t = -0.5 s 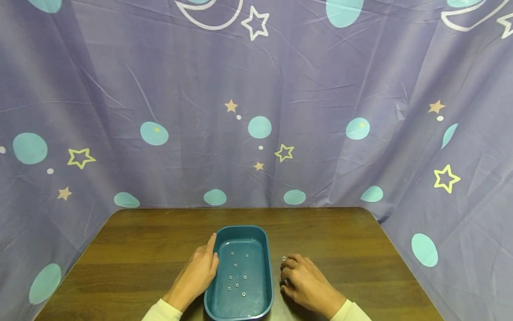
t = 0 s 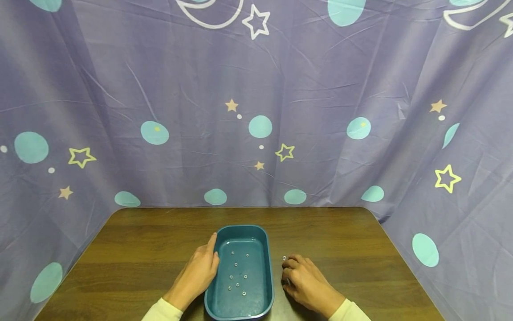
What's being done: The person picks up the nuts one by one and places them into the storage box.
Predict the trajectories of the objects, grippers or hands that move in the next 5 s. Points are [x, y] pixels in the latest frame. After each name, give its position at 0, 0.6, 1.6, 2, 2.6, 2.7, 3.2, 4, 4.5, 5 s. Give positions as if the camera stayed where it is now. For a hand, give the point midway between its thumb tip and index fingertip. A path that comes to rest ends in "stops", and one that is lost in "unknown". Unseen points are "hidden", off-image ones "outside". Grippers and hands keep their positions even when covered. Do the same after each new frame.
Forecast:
right hand: [280, 285] [281, 282] [280, 261] [269, 262] [244, 276] [240, 278] [228, 288] [220, 295] [221, 299] [220, 293]

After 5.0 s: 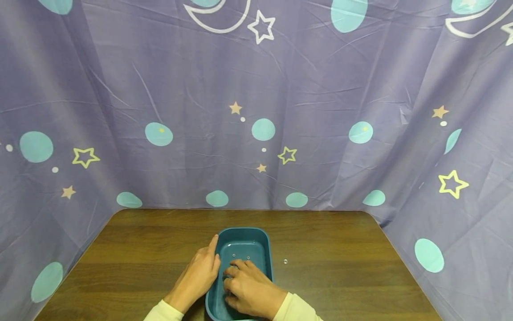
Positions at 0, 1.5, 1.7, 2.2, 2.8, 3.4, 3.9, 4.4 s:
right hand: [221, 295] [267, 254] [273, 252] [282, 253] [282, 257] [282, 260] [281, 262] unknown

